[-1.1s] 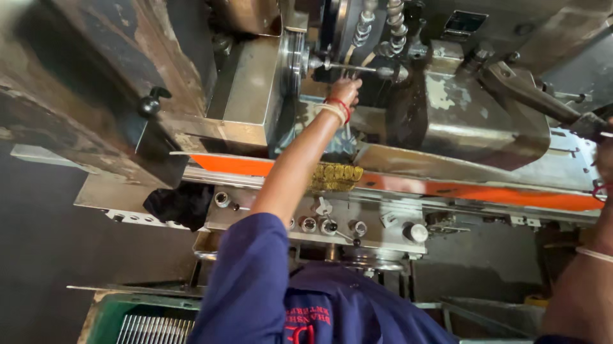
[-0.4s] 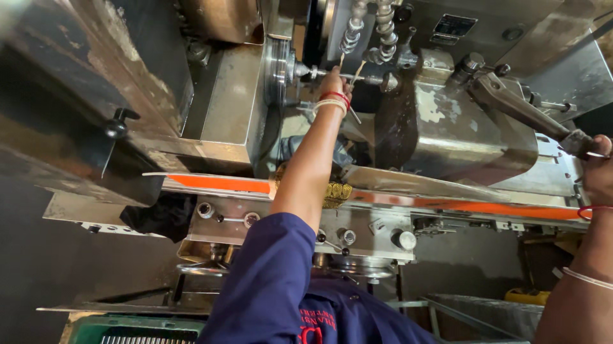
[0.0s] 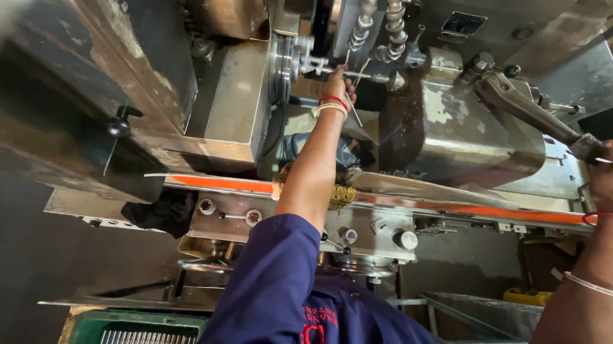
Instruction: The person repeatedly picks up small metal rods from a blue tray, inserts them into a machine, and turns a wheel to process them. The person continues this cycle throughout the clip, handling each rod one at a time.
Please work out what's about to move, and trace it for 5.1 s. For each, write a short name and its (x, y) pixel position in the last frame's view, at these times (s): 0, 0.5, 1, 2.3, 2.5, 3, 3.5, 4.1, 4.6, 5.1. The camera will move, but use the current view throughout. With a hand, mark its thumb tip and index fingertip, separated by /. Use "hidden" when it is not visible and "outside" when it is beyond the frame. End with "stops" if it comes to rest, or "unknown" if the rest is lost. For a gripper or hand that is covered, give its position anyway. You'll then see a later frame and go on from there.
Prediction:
small metal rod: (354, 75) (353, 75) (319, 101) (331, 79) (331, 82) (320, 110) (140, 258) (155, 307) (143, 325) outside
small metal rod: (352, 109) (350, 107) (354, 103) (344, 73) (348, 80) (348, 80) (348, 80) (348, 80) hidden hidden
small control lever with black knob: (233, 217) (233, 217) (233, 217) (233, 217) (233, 217) (233, 217) (232, 227) (227, 233) stops
left hand: (342, 54)/(349, 61) (328, 55)/(335, 61) (338, 75)/(337, 68) (318, 60)/(324, 57) (323, 59)/(329, 59) (336, 108)/(335, 95) (132, 253)/(136, 249) (141, 298)/(152, 310) (129, 318)/(134, 329) outside
right hand: (585, 145)/(590, 146) (584, 147)/(581, 157) (583, 146)/(574, 155) (593, 153)/(582, 154) (594, 183)/(586, 177) (285, 269)/(273, 249) (228, 245)/(219, 222) (165, 296)/(168, 310) (161, 307)/(164, 321) outside

